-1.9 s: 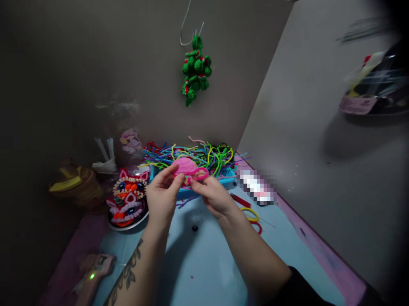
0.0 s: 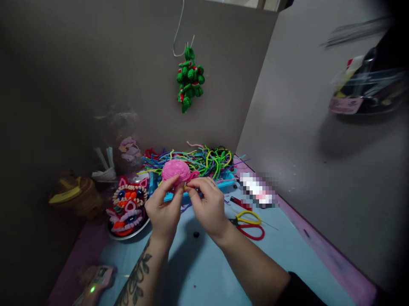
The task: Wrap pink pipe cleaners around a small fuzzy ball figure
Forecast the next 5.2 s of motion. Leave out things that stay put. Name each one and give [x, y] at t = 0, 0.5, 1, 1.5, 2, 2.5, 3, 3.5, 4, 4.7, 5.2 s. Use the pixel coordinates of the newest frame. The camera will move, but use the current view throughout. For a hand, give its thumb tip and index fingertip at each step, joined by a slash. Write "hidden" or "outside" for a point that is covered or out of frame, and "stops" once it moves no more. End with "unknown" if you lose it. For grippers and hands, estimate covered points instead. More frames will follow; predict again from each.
pink fuzzy pipe-cleaner ball figure: [176, 172] [176, 172] [178, 173] [183, 174] [187, 175] [184, 172] [180, 174] [176, 172] [167, 173] [181, 173] [176, 173]
left hand: [181, 186]/[177, 178] [179, 183]/[173, 176] [177, 180]/[170, 172] [180, 181]/[173, 173] [186, 181]/[178, 173] [186, 182]/[177, 175] [181, 180]/[173, 172] [178, 178]/[168, 171] [164, 175]/[155, 173] [174, 178]/[167, 173] [173, 177]/[165, 173]
right hand: [190, 186]/[187, 190] [192, 185]/[186, 189] [187, 197]/[180, 205] [198, 179]/[193, 179] [196, 179]/[192, 179] [191, 182]/[190, 179] [197, 176]/[191, 176] [182, 195]/[179, 192] [175, 199]/[171, 194] [189, 189]/[183, 191] [185, 193]/[177, 193]

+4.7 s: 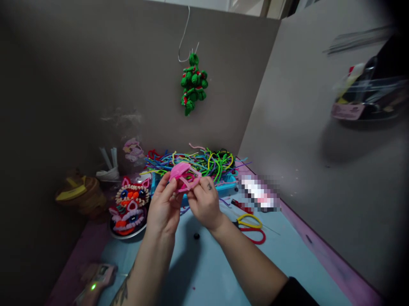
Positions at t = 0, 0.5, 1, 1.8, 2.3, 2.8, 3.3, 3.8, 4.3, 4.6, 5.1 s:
pink fuzzy pipe-cleaner ball figure: [183, 174] [178, 174] [178, 174] [182, 174] [189, 175] [191, 175] [197, 172] [182, 173] [188, 172] stops
left hand: [176, 178]/[169, 173] [176, 178]/[168, 173] [182, 183]/[176, 175] [179, 180]/[172, 172] [191, 184]/[184, 178] [186, 184]/[185, 179] [188, 187]/[179, 180] [185, 181]/[167, 171] [184, 188]/[181, 180] [181, 189]/[182, 187] [180, 186]/[181, 187]
right hand: [191, 190]/[185, 192] [187, 194]/[179, 193] [192, 188]/[190, 192] [197, 180]/[200, 171] [196, 178]/[196, 181] [198, 174]/[193, 174] [207, 168]/[202, 171] [201, 175]/[201, 177] [194, 185]/[186, 185] [191, 187]/[186, 186] [191, 189]/[186, 187]

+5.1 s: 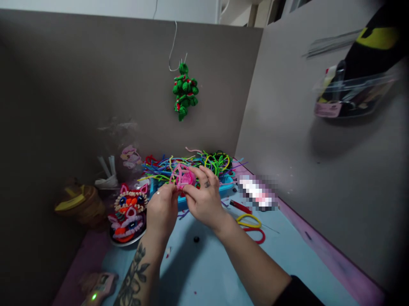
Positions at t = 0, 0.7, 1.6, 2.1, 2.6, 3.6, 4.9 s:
pink fuzzy pipe-cleaner ball figure: [183, 177] [185, 177] [189, 182] [183, 183] [173, 181] [185, 178] [196, 187]
left hand: [176, 190]/[177, 190] [182, 194]/[185, 194] [187, 191]/[181, 182] [175, 181]/[175, 186] [156, 184]/[157, 182] [187, 191]/[174, 173] [184, 191]/[168, 167]
right hand: [187, 192]/[182, 190] [189, 194]/[185, 193] [188, 193]/[186, 172] [189, 189]/[184, 175] [188, 191]/[186, 186] [191, 184]/[188, 187] [196, 179]/[194, 173]

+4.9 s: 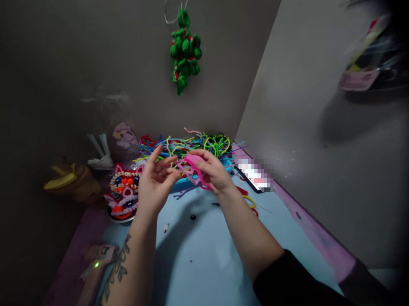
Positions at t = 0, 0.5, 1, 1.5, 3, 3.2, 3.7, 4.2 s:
pink fuzzy pipe-cleaner ball figure: [194, 167] [189, 171] [193, 164] [184, 165] [176, 160] [177, 160] [174, 164] [175, 159]
left hand: [181, 172]/[163, 145] [176, 168]/[177, 168] [184, 169]/[186, 173] [178, 165]/[179, 169] [176, 163]/[175, 162] [174, 162]/[175, 164] [172, 162]/[172, 165] [184, 167]/[179, 165]
right hand: [194, 159]/[192, 153] [191, 162]/[189, 154] [188, 166]/[196, 146] [196, 157]/[192, 148] [186, 165]/[186, 167] [185, 165]/[185, 168] [181, 168]/[183, 170] [184, 165]/[185, 167]

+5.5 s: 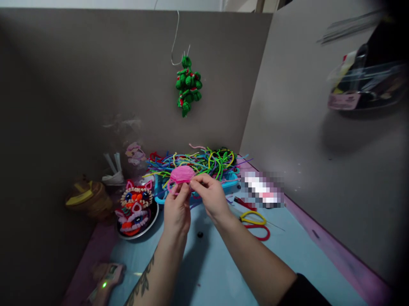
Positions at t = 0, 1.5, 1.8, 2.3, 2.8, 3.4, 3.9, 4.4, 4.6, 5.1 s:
pink fuzzy pipe-cleaner ball figure: [182, 176] [174, 179] [175, 180] [182, 181] [173, 181] [171, 181] [182, 181] [181, 177] stops
left hand: [189, 183]/[186, 181] [172, 178]/[174, 179] [173, 179]/[174, 182] [178, 182]/[180, 182] [178, 181]/[177, 186] [175, 180]/[173, 185] [180, 179]/[184, 179] [182, 180]/[185, 179] [183, 182]/[186, 181] [186, 184]/[189, 184]
right hand: [191, 182]/[189, 183] [189, 185]/[187, 189] [191, 183]/[190, 187] [187, 185]/[186, 188] [183, 191]/[179, 192] [188, 190]/[184, 192] [196, 183]/[191, 186] [197, 182]/[189, 182] [194, 184]/[187, 182] [194, 180]/[194, 182]

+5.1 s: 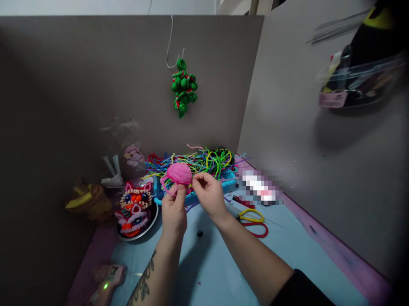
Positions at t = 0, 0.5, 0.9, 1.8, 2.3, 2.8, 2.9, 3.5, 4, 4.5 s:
left hand: [183, 184]/[187, 183] [185, 185]/[187, 180] [182, 184]/[185, 179] [171, 179]/[173, 180] [172, 181]/[173, 184] [187, 184]/[179, 179] [187, 184]/[180, 179] [183, 183]/[180, 179] [187, 184]/[179, 182] [179, 183]/[181, 185]
right hand: [192, 180]/[191, 182] [186, 181]/[187, 181] [186, 181]/[190, 186] [199, 172]/[204, 176] [203, 183]/[203, 175] [189, 184]/[186, 187] [190, 183]/[187, 187] [186, 182]/[185, 185] [188, 179]/[190, 182] [191, 180]/[191, 186]

